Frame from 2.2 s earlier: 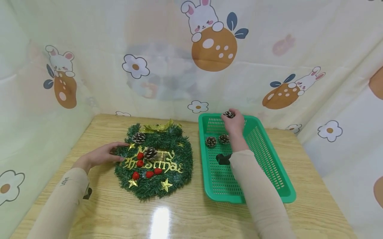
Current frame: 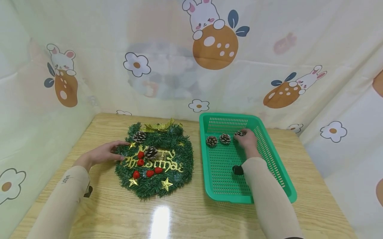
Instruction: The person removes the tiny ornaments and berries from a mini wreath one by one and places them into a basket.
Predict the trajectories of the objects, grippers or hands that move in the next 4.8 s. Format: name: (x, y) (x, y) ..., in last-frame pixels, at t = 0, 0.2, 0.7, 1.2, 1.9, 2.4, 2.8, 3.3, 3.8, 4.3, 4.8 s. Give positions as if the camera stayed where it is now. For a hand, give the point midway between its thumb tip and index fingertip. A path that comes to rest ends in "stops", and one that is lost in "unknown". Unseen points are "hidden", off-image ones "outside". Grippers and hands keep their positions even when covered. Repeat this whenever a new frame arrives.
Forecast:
right hand: (244, 132) (243, 132) (244, 131) (245, 126) (236, 113) (218, 106) (206, 104) (191, 107) (178, 114) (163, 128) (156, 143)

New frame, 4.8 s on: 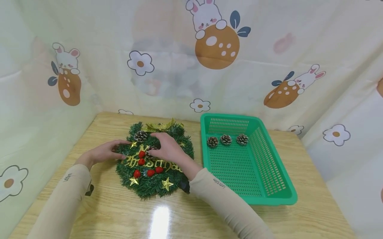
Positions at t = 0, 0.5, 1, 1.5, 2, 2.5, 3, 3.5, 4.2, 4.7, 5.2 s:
white-tipped pine cone: (150, 152) (150, 152) (151, 150) (150, 151) (155, 141) (170, 124) (187, 115) (205, 111) (222, 120) (223, 130) (224, 133)
right hand: (157, 142) (158, 145) (157, 149) (155, 150) (159, 140) (173, 123) (190, 114) (207, 110) (225, 120) (227, 130) (227, 133)

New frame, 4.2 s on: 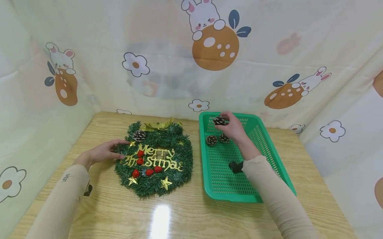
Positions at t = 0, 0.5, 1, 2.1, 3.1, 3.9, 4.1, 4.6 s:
white-tipped pine cone: (220, 121) (222, 130) (222, 134) (214, 129) (210, 130) stops
right hand: (223, 120) (226, 130) (226, 133) (218, 128) (216, 128) (218, 119) (216, 114) (200, 107)

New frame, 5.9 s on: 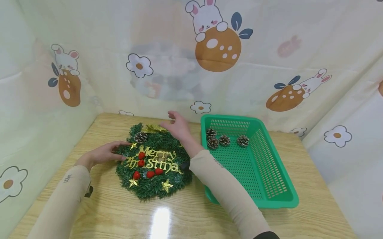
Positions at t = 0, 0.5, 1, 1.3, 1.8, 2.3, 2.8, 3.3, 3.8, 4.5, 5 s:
white-tipped pine cone: (141, 137) (141, 137) (141, 137) (141, 137) (142, 137) (141, 137) (141, 137) (141, 137) (144, 132) (155, 126) (164, 118)
right hand: (171, 117) (160, 123) (154, 129) (152, 130) (150, 134) (150, 136) (150, 136) (150, 135) (152, 130) (161, 125) (168, 116)

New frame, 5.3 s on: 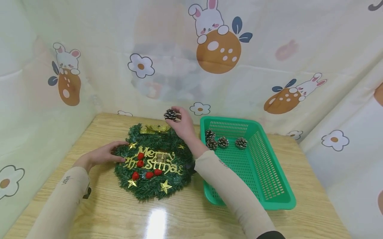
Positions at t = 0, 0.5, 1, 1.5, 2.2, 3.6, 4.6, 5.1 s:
white-tipped pine cone: (171, 115) (183, 111) (190, 108) (198, 107) (214, 114) (234, 129) (233, 133) (233, 136)
right hand: (176, 114) (188, 110) (193, 107) (202, 105) (218, 113) (238, 128) (237, 132) (237, 131)

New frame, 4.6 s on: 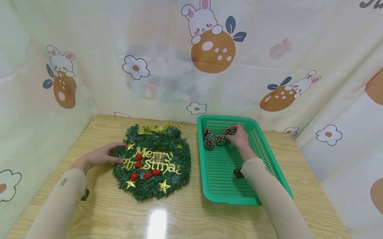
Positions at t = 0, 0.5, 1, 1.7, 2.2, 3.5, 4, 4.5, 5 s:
right hand: (234, 130) (234, 129) (233, 122) (222, 121) (209, 126) (174, 150) (167, 159) (167, 163) (166, 165)

